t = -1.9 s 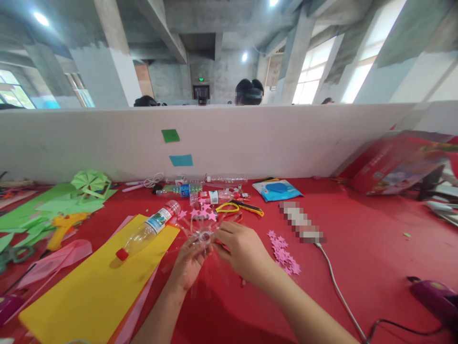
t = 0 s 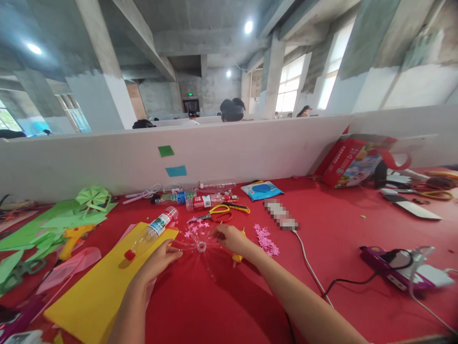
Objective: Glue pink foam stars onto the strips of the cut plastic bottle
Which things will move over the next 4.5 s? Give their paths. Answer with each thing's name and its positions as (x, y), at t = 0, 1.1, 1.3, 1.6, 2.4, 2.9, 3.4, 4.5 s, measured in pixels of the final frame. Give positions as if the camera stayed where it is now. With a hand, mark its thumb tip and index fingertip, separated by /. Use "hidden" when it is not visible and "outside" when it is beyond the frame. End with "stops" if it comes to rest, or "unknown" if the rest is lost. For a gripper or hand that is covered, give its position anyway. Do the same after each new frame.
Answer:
yellow hot glue gun with black cord: (238, 256) (242, 229) (268, 207) (281, 204) (272, 209) (278, 206) (287, 204) (276, 207)
pile of pink foam stars: (266, 240) (266, 240) (266, 240) (265, 244) (263, 255) (249, 275) (244, 263) (242, 260)
left hand: (183, 250)/(178, 242) (201, 236)/(196, 251) (236, 248)/(238, 251) (276, 244)/(270, 225) (266, 264)/(264, 251) (257, 266)/(256, 270) (281, 265)/(285, 264) (265, 271)/(265, 273)
right hand: (214, 241)/(212, 236) (247, 241)/(243, 232) (261, 214)/(257, 214) (273, 213)/(268, 214) (264, 217)/(261, 214) (268, 213)/(265, 211) (282, 212)/(276, 207) (271, 216)/(266, 209)

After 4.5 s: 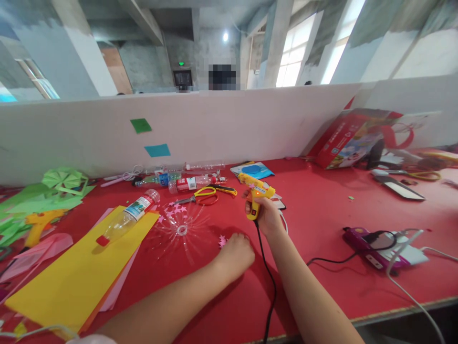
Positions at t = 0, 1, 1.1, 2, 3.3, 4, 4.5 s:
yellow hot glue gun with black cord: (256, 190) (253, 193) (252, 193) (250, 194) (240, 200) (221, 219) (223, 216)
pile of pink foam stars: (224, 243) (231, 261) (231, 263) (232, 246) (224, 245) stops
left hand: (247, 253)/(246, 255) (235, 272)/(233, 256) (233, 274)/(232, 258) (234, 245)/(235, 248) (216, 228)/(214, 231) (209, 230)/(211, 240) (211, 229)/(211, 239)
right hand: (255, 200)/(250, 192) (251, 202)/(245, 197) (251, 203)/(244, 196) (249, 204)/(243, 196) (229, 216)/(230, 207) (215, 229)/(218, 224) (214, 227)/(218, 223)

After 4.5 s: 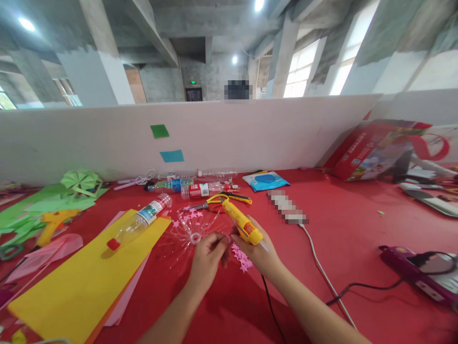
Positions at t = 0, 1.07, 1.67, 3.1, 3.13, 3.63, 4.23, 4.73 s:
yellow hot glue gun with black cord: (242, 223) (250, 221) (242, 237) (241, 237) (241, 237) (244, 229) (221, 249) (237, 212)
pink foam star: (228, 238) (226, 235) (202, 219) (201, 218) (201, 218) (203, 220) (187, 221) (173, 221)
left hand: (229, 237)/(229, 248) (222, 236)/(222, 244) (199, 224)/(202, 225) (199, 224)/(203, 226) (199, 224)/(203, 226) (202, 223)/(203, 229) (205, 239)/(202, 244) (173, 226)/(177, 220)
right hand: (232, 234)/(236, 231) (234, 230)/(233, 229) (233, 245)/(228, 247) (231, 243)/(220, 232) (231, 243)/(220, 233) (232, 236)/(235, 237) (215, 247)/(211, 250) (219, 217)/(219, 220)

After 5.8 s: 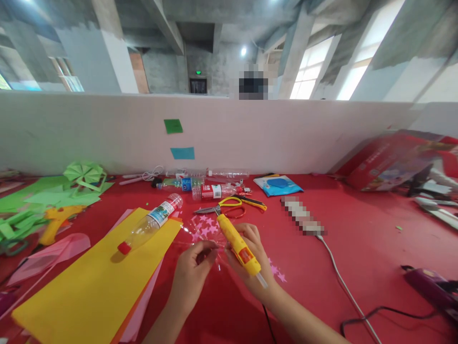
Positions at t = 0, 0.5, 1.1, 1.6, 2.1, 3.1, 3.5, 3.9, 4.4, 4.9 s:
yellow hot glue gun with black cord: (238, 246) (235, 247) (232, 248) (229, 250) (227, 250) (226, 249) (228, 246) (237, 241) (253, 235) (248, 267)
left hand: (217, 249)/(219, 247) (219, 254)/(222, 249) (218, 253)/(218, 254) (218, 253)/(217, 255) (219, 248)/(217, 254) (216, 247)/(216, 255) (211, 248)/(215, 251) (208, 246)/(208, 248) (199, 251)/(200, 244) (225, 268)/(208, 240)
right hand: (228, 246)/(225, 248) (226, 245)/(225, 250) (225, 248)/(220, 247) (224, 250)/(221, 251) (224, 249)/(220, 252) (222, 249)/(221, 252) (225, 249)/(222, 251) (227, 245)/(226, 245) (238, 238)/(237, 237) (232, 263)/(238, 273)

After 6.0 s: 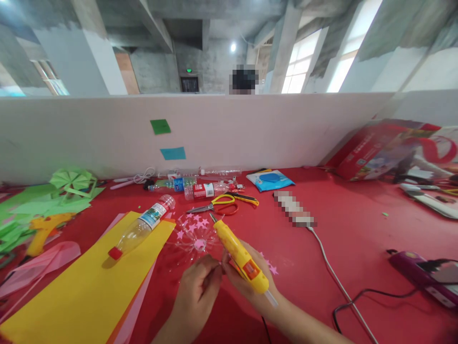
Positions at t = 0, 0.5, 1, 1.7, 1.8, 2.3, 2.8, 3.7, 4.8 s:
yellow hot glue gun with black cord: (241, 258) (238, 260) (233, 265) (233, 265) (233, 265) (232, 266) (232, 265) (240, 260) (240, 237)
pink foam star: hidden (196, 245) (192, 242) (190, 242) (190, 241) (191, 240) (191, 241) (219, 261) (213, 238)
left hand: (219, 268)/(225, 277) (190, 247)/(192, 257) (189, 247)/(191, 254) (189, 247)/(192, 254) (189, 248)/(192, 254) (189, 247)/(193, 252) (188, 248)/(192, 252) (217, 261)/(213, 276) (208, 240)/(210, 239)
right hand: (226, 258)/(225, 265) (225, 273)/(227, 275) (221, 276)/(225, 285) (221, 276)/(227, 289) (221, 276)/(228, 290) (220, 278)/(219, 277) (219, 277)/(220, 280) (226, 260)/(228, 265) (228, 240)/(232, 248)

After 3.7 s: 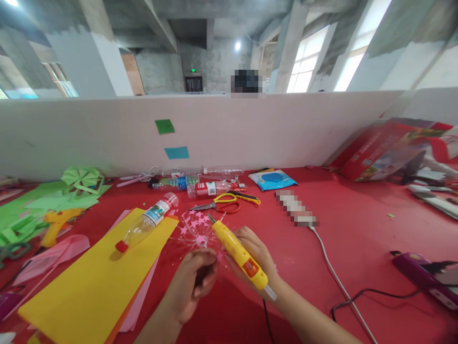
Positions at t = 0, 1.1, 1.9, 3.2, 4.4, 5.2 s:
yellow hot glue gun with black cord: (240, 255) (240, 234) (231, 236) (228, 240) (231, 229) (235, 228)
pink foam star: (220, 256) (215, 235) (217, 241) hidden hidden hidden
left hand: (217, 256)/(213, 269) (210, 236)/(211, 235) (213, 244)/(217, 241) (211, 240)/(215, 245) (204, 236)/(207, 240) (201, 234)/(204, 236)
right hand: (226, 255)/(228, 259) (229, 237)/(233, 244) (224, 240)/(230, 248) (222, 244)/(229, 252) (231, 242)/(230, 241) (236, 240)/(240, 241)

